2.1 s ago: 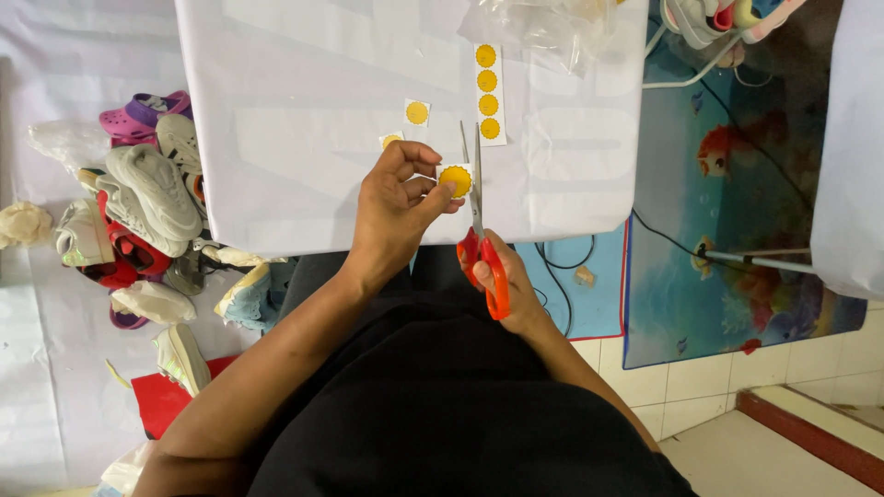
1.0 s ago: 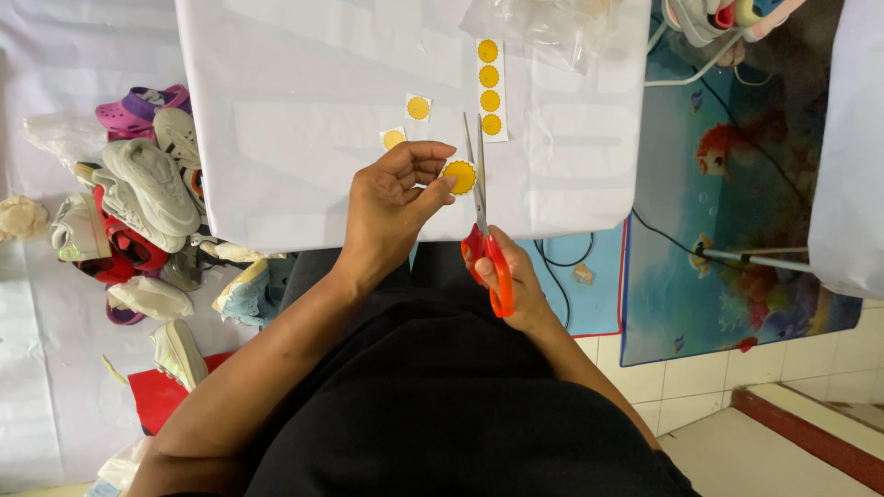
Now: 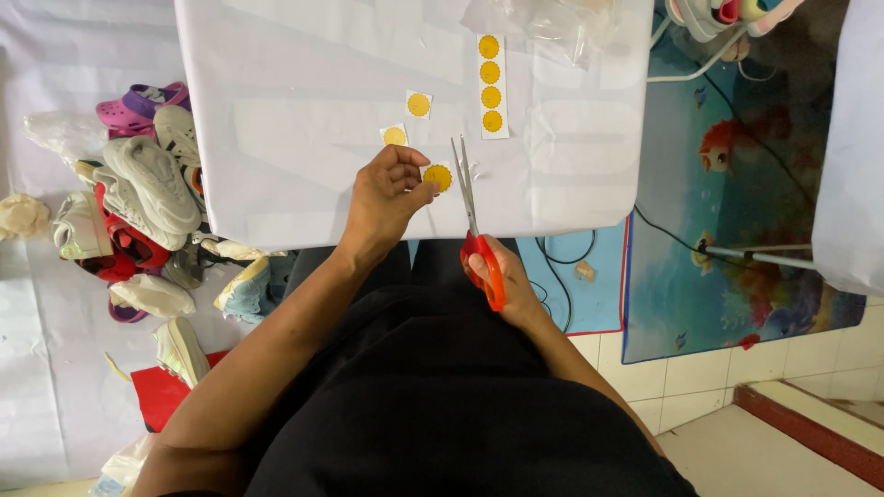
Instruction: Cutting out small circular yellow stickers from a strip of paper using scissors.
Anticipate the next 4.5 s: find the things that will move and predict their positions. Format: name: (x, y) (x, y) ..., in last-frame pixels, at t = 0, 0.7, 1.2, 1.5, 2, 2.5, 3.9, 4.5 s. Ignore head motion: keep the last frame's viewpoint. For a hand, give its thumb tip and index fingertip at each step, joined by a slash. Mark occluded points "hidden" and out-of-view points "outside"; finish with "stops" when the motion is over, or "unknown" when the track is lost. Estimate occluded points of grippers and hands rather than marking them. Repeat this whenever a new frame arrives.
red-handled scissors: (474, 232) (475, 231) (471, 231) (465, 230) (464, 233) (464, 234) (494, 209) (492, 206)
round yellow sticker with scalloped edge: (437, 178) (450, 184) (445, 184) (439, 183) (432, 187) (437, 191) (379, 172) (379, 172)
left hand: (432, 190)/(424, 165) (441, 189)/(447, 160) (435, 188)/(442, 158) (431, 187)/(430, 166) (427, 185)/(430, 164) (434, 188)/(436, 173) (392, 94)/(393, 62) (449, 181)/(454, 149)
right hand: (466, 252)/(464, 265) (468, 257)/(462, 264) (466, 255)/(469, 267) (458, 254)/(465, 271) (459, 256)/(461, 266) (457, 257)/(458, 266) (492, 221)/(474, 246) (490, 217)/(474, 241)

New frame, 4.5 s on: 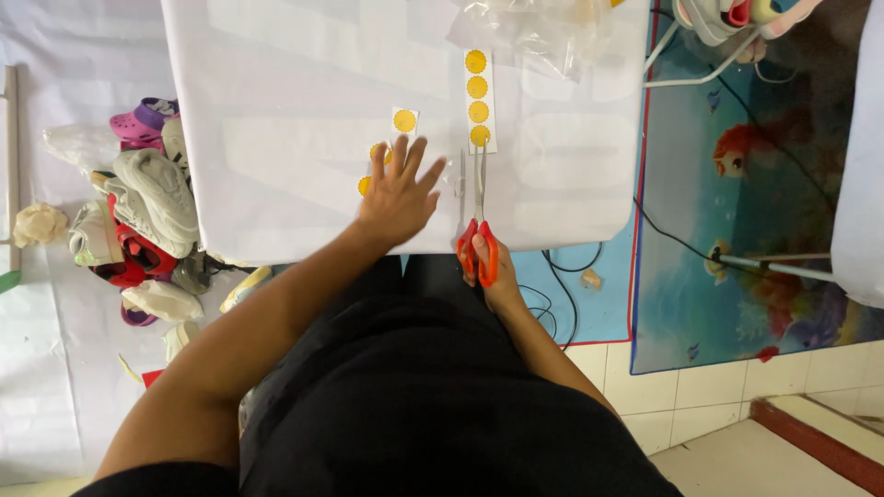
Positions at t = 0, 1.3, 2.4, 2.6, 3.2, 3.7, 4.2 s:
red-handled scissors: (479, 221) (480, 221) (479, 220) (477, 223) (473, 240) (472, 267) (468, 273)
round yellow sticker with scalloped edge: (366, 186) hidden (373, 188) (371, 186) (389, 183) (406, 210) (420, 220)
left hand: (436, 195)/(442, 163) (400, 202)/(400, 167) (375, 200)/(371, 180) (376, 197)/(369, 165) (383, 178)/(384, 172) (406, 218)/(396, 187) (421, 231)/(424, 189)
right hand: (476, 232)/(461, 256) (474, 234)/(462, 256) (473, 233)/(463, 253) (457, 249)/(461, 254) (444, 291)/(455, 264) (460, 325)/(451, 278) (464, 336)/(447, 282)

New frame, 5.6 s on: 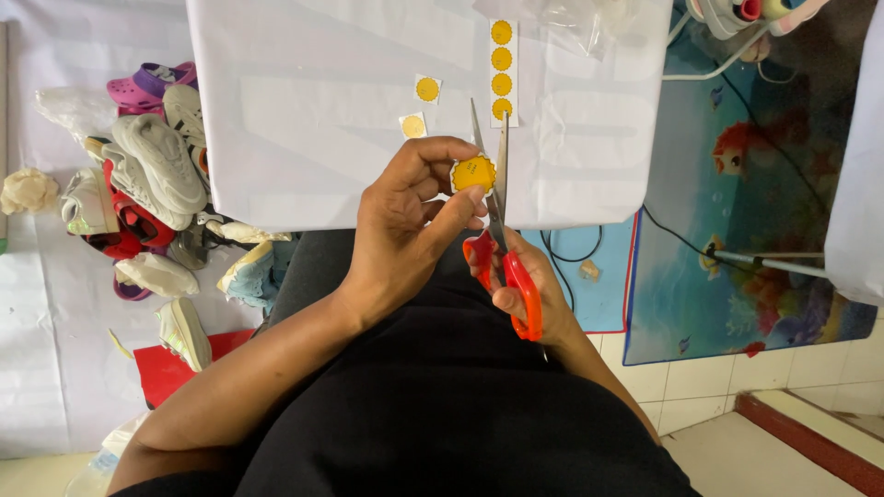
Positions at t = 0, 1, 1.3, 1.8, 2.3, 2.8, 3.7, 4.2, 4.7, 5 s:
round yellow sticker with scalloped edge: (474, 175) (473, 175) (474, 177) (477, 180) (479, 188) stops
left hand: (476, 189)/(475, 149) (477, 191)/(471, 151) (476, 193)/(470, 153) (482, 196)/(477, 155) (488, 209)/(474, 169) (495, 219)/(478, 178) (491, 218)/(478, 177) (488, 209)/(477, 169) stops
right hand: (492, 298)/(471, 252) (480, 288)/(471, 250) (484, 286)/(473, 244) (510, 301)/(478, 242) (505, 307)/(475, 249) (510, 310)/(472, 253) (503, 303)/(472, 256) (501, 294)/(475, 250) (490, 286)/(474, 239) (488, 288)/(476, 246)

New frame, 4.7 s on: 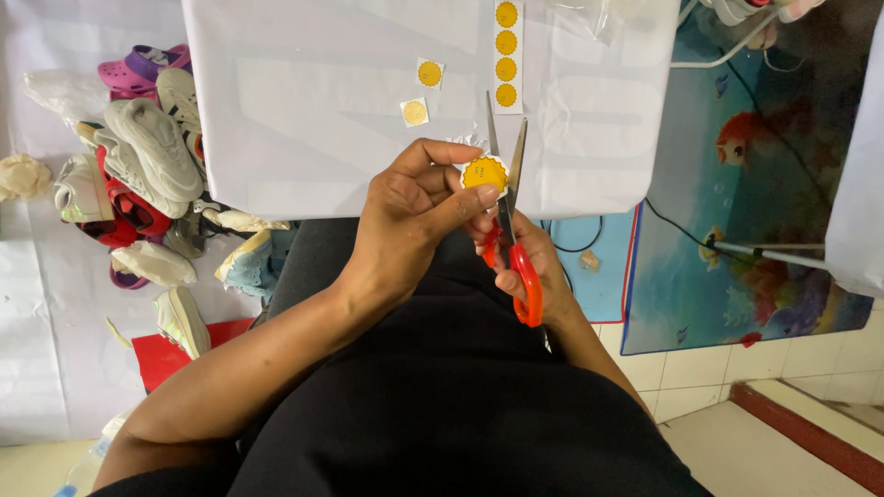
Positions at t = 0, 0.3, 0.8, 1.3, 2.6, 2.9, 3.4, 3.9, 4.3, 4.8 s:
round yellow sticker with scalloped edge: (485, 177) (485, 178) (487, 180) (488, 181) (474, 159) (474, 163) (478, 157) (482, 163) (468, 145) (470, 154)
left hand: (495, 198)/(481, 159) (494, 199)/(481, 161) (496, 195)/(484, 159) (500, 200)/(484, 161) (471, 173)/(480, 141) (464, 171)/(473, 132) (465, 160)/(471, 131) (458, 159)/(472, 132) (450, 143)/(453, 95) (462, 164)/(465, 116)

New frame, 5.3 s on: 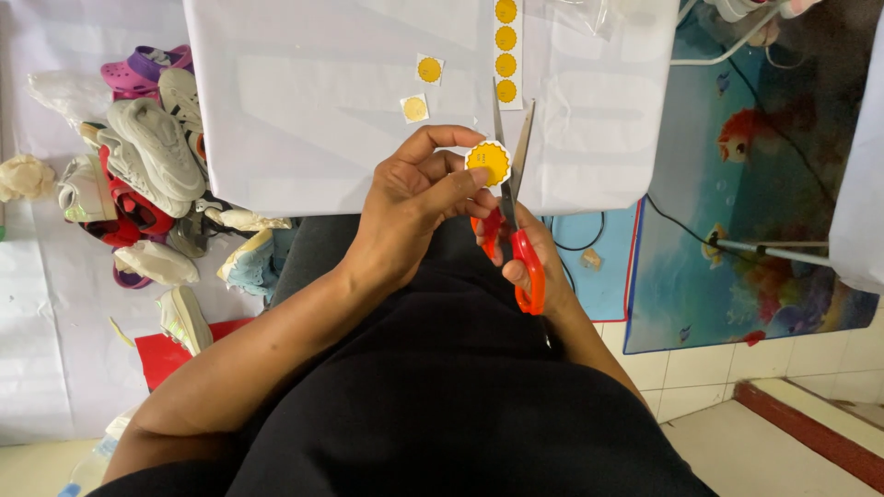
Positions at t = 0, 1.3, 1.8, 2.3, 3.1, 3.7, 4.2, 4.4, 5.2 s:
left hand: (485, 173)/(484, 146) (490, 184)/(491, 159) (489, 186)/(491, 155) (490, 184)/(492, 154) (488, 183)/(488, 152) (487, 183)/(486, 152) (481, 176)/(483, 143) (477, 172)/(484, 140) (471, 166)/(482, 128)
right hand: (513, 267)/(480, 208) (519, 282)/(482, 224) (502, 268)/(483, 213) (497, 262)/(483, 222) (489, 257)/(480, 221) (488, 256)/(474, 208) (495, 259)/(484, 218) stops

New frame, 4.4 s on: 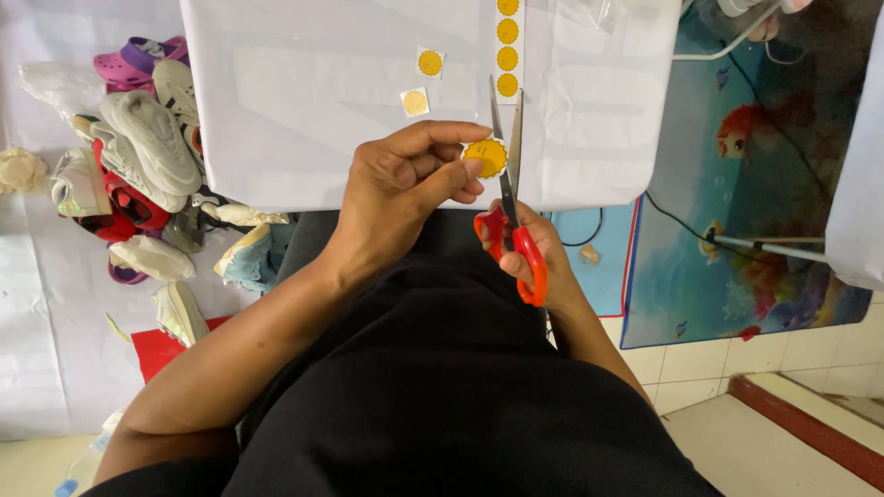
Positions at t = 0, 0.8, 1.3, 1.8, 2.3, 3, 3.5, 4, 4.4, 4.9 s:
red-handled scissors: (508, 206) (507, 208) (505, 206) (505, 206) (507, 205) (476, 217) (461, 202) (461, 193) (467, 193) (463, 199)
round yellow sticker with scalloped edge: (485, 157) (483, 156) (481, 154) (481, 156) (483, 155) (454, 172) (429, 155) (437, 149) (442, 154) (437, 156)
left hand: (480, 168)/(488, 135) (474, 161)/(485, 123) (473, 164)/(479, 122) (473, 164)/(483, 126) (475, 163)/(485, 124) (451, 177)/(454, 153) (426, 153)/(426, 149) (433, 149)/(430, 153) (438, 152)/(439, 156) (432, 156)/(425, 160)
right hand: (505, 257)/(484, 213) (499, 261)/(483, 212) (494, 258)/(482, 213) (490, 257)/(481, 216) (493, 254)/(484, 216) (459, 258)/(476, 247) (443, 237)/(475, 231) (444, 231)/(471, 227) (449, 234)/(477, 230) (445, 238)/(474, 234)

